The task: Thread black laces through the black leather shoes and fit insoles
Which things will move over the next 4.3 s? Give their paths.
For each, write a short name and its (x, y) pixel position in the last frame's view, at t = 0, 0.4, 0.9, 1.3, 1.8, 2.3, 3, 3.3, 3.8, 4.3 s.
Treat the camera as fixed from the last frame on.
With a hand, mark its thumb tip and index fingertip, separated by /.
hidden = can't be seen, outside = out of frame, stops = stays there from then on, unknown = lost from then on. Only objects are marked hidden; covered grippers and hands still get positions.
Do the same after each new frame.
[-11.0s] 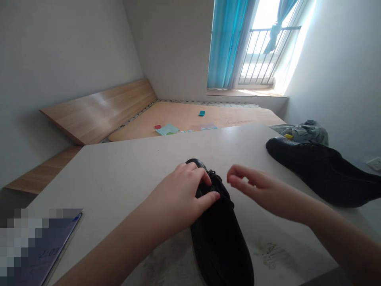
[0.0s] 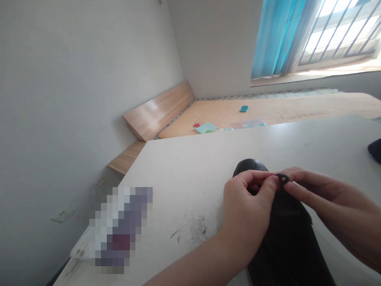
black leather shoe: (281, 230) (283, 233) (280, 230) (285, 233) (287, 233) (289, 235) (293, 238) (294, 238) (291, 238) (290, 236)
black shoelace: (283, 180) (281, 181) (275, 177) (273, 178) (274, 178) (283, 189) (283, 184) (284, 191) (283, 190) (280, 187)
left hand: (277, 176)/(279, 176) (284, 186)/(279, 180) (281, 178)/(280, 186) (284, 178)/(278, 182) (281, 181)/(279, 183) (287, 196)/(285, 197) (281, 194)/(293, 197) (280, 194)/(282, 207) (278, 194)/(279, 204) (276, 190)/(274, 189)
right hand: (283, 190)/(276, 185) (280, 184)/(281, 184) (283, 188)/(282, 186) (284, 185)/(278, 189) (285, 182)/(278, 190) (285, 186)/(282, 200) (289, 184)/(283, 198) (291, 193)/(282, 197) (290, 191)/(297, 204) (285, 189)/(279, 197)

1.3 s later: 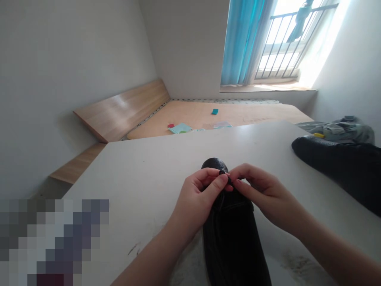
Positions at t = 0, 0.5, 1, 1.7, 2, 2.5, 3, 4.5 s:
black shoelace: (225, 176) (226, 176) (232, 185) (232, 180) (232, 186) (231, 185) (231, 182) (235, 176)
left hand: (232, 175)/(228, 179) (230, 178)/(230, 179) (234, 190)/(234, 191) (230, 189)/(238, 191) (229, 190)/(230, 201) (228, 189)/(228, 199) (228, 186)/(226, 185) (236, 187)/(232, 177)
right hand: (232, 180)/(229, 185) (233, 178)/(229, 186) (233, 181)/(232, 194) (236, 179)/(232, 192) (236, 187)/(232, 191) (236, 186)/(242, 196) (233, 185)/(229, 192) (233, 180)/(229, 181)

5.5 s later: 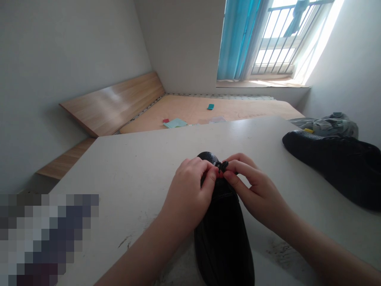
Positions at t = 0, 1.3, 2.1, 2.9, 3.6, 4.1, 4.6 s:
black leather shoe: (221, 220) (221, 221) (221, 222) (222, 222) (221, 219) (218, 216) (229, 218)
black shoelace: (222, 167) (221, 174) (220, 172) (219, 172) (220, 174) (314, 144) (314, 144)
left hand: (216, 168)/(216, 180) (219, 167)/(219, 188) (218, 176)/(220, 172) (219, 180)/(213, 181) (206, 179)/(201, 183) (188, 160)/(184, 176) (198, 180)/(197, 196)
right hand: (225, 172)/(223, 179) (228, 175)/(222, 179) (223, 175)/(224, 182) (225, 171)/(226, 182) (234, 169)/(240, 181) (263, 228)/(251, 213) unknown

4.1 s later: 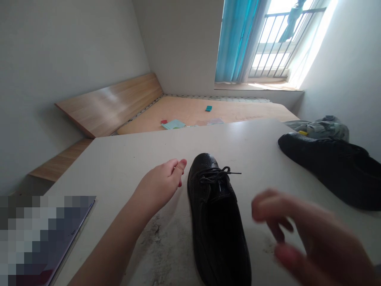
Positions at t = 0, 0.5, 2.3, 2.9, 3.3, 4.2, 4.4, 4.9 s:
black leather shoe: (217, 216) (227, 218) (310, 178) stops
black leather shoe: (332, 167) (332, 167) hidden (205, 198) (189, 213) (195, 211) stops
black shoelace: (324, 143) (324, 143) (324, 143) (324, 143) (324, 143) (215, 157) (217, 157) (183, 165)
left hand: (187, 161)/(183, 178) (197, 181)/(195, 197) (182, 152)/(185, 146) (184, 154)/(186, 145) (191, 185)/(190, 172) (193, 177)/(193, 176) (195, 175)/(194, 178) (158, 141)/(159, 161)

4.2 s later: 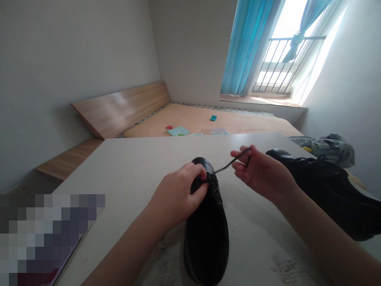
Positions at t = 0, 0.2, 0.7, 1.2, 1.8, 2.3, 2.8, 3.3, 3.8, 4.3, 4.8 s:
black shoelace: (225, 167) (226, 167) (200, 172) (212, 190) (204, 181) (199, 172) (205, 175) (201, 180) (203, 178) stops
left hand: (204, 185)/(204, 184) (206, 183)/(205, 186) (176, 148)/(176, 167) (151, 155)/(165, 233) (197, 175)/(193, 184) (185, 157)/(195, 144) (159, 146)/(170, 149) (189, 179)/(189, 178) (192, 177)/(187, 184) (193, 178)/(193, 181) (191, 175)/(193, 179)
right hand: (249, 145)/(243, 154) (253, 140)/(250, 149) (213, 189)/(210, 188) (227, 212)/(227, 224) (216, 184)/(217, 185) (217, 184)/(219, 186) (244, 161)/(238, 159) (229, 175)/(229, 176) (215, 181)/(216, 183) (213, 180)/(209, 177) (213, 180)/(208, 179)

